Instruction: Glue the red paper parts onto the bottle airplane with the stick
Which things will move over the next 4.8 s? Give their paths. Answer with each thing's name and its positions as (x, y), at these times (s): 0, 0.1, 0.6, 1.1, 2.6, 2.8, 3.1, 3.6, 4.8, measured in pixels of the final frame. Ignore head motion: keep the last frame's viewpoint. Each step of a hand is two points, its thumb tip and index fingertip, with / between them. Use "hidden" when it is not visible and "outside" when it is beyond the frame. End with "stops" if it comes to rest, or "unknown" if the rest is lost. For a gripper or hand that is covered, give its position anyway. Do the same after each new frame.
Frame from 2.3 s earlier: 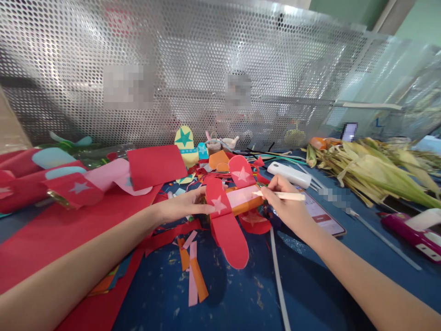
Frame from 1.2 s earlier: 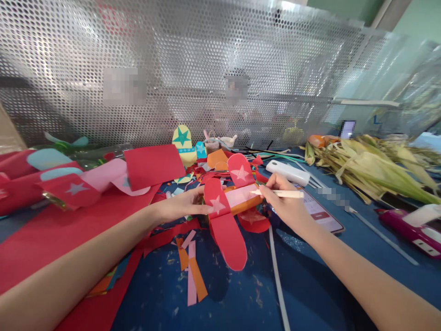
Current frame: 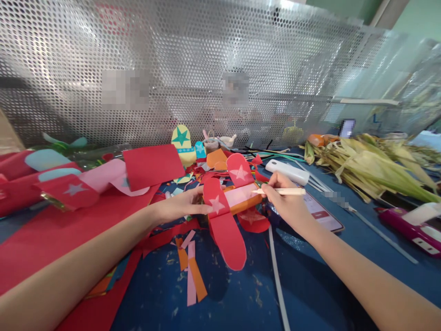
bottle airplane with red wings and orange body: (236, 200) (236, 201) (233, 196) (230, 195) hidden hidden (181, 168) stops
cream pen-like stick: (283, 191) (283, 191) (305, 188) (291, 192) (269, 209) (275, 200) (282, 194) (279, 197) (278, 197)
left hand: (217, 210)/(221, 197) (216, 209)/(220, 197) (210, 197)/(209, 192) (203, 195)/(204, 189) unknown
right hand: (262, 185)/(272, 193) (263, 184)/(272, 192) (286, 170)/(288, 176) (270, 177)/(275, 181) (251, 204)/(249, 198) (260, 193)/(258, 190) (264, 185)/(262, 183) (262, 188)/(260, 187) (261, 188)/(258, 189)

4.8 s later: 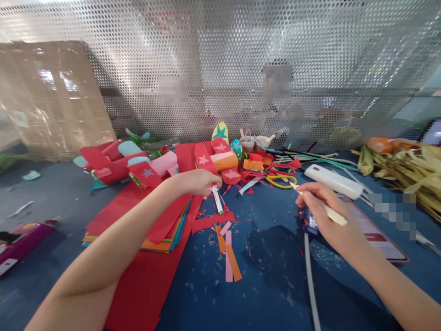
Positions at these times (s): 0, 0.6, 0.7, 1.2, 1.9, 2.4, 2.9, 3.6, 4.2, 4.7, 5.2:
cream pen-like stick: (322, 206) (312, 210) (300, 218) (296, 215) (305, 176) (285, 204) (257, 203) (257, 215) (289, 181) (291, 177) (293, 173)
white marker with green end: (218, 200) (237, 208) (249, 214) (272, 211) (299, 189) stops
left hand: (208, 191)/(217, 193) (230, 204)/(236, 203) (241, 207)/(249, 207) (257, 204)/(251, 194) (253, 200)/(249, 192) (252, 200)/(249, 190) (246, 195)/(250, 191) (243, 181)/(250, 197) (243, 180)/(250, 195) (243, 204)/(244, 208) (179, 152)/(178, 153)
right hand: (303, 193)/(298, 193) (290, 200)/(285, 207) (276, 216)/(281, 217) (272, 222)/(283, 213) (290, 173)/(295, 174) (272, 200)/(281, 202) (268, 204)/(263, 205) (255, 216)/(257, 219) (294, 191)/(289, 188) (299, 179)/(298, 180) (282, 180)/(289, 179)

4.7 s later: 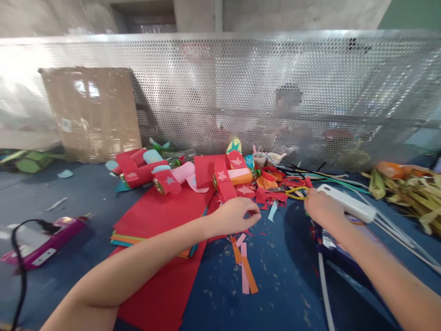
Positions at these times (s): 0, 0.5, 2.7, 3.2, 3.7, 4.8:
clear plastic bottle: hidden hidden (189, 157) (184, 148) (175, 147) (272, 209)
left hand: (258, 216)/(258, 220) (198, 162)/(197, 163) (184, 160)/(180, 156) (181, 153)/(177, 149) (176, 151)/(171, 146) (271, 224)/(276, 197)
right hand: (311, 197)/(310, 197) (293, 196)/(300, 196) (297, 220)/(291, 218) unknown

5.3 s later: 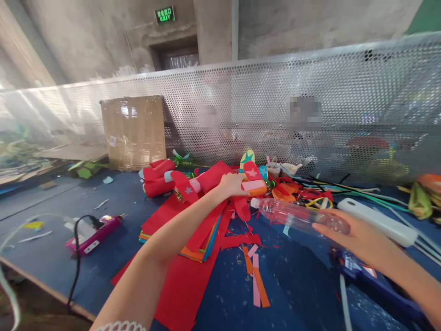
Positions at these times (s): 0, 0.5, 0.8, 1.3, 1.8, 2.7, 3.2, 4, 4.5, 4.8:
bottle airplane with red wings and orange body: (251, 188) (230, 157) (187, 156) (171, 164) (152, 174) stops
clear plastic bottle: (302, 217) (303, 218) (303, 222) (302, 223) (293, 219) (278, 214) (280, 205) (280, 204) (276, 201) (276, 209)
left hand: (249, 195)/(245, 182) (227, 164)/(223, 152) (185, 161)/(181, 152) unknown

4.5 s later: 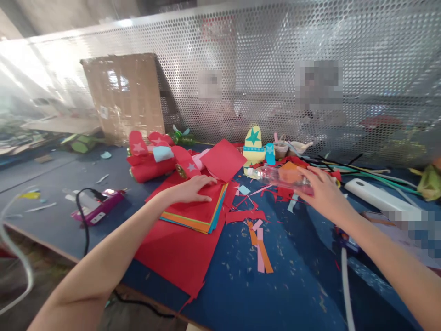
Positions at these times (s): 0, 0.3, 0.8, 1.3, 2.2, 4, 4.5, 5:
orange paper sheet: hidden hidden hidden hidden (193, 223) (198, 251) (239, 265) (283, 281)
left hand: (212, 199)/(218, 185) (208, 179)/(211, 168) (210, 205)/(219, 184) (200, 224)/(222, 196) (191, 219)/(213, 190) (185, 201)/(209, 192) (197, 220)/(213, 196) (258, 292)/(265, 263)
right hand: (296, 186)/(295, 169) (293, 193)/(288, 177) (285, 205)/(278, 192) (242, 232)/(233, 226) (212, 212)/(210, 216) (254, 297)/(234, 298) unknown

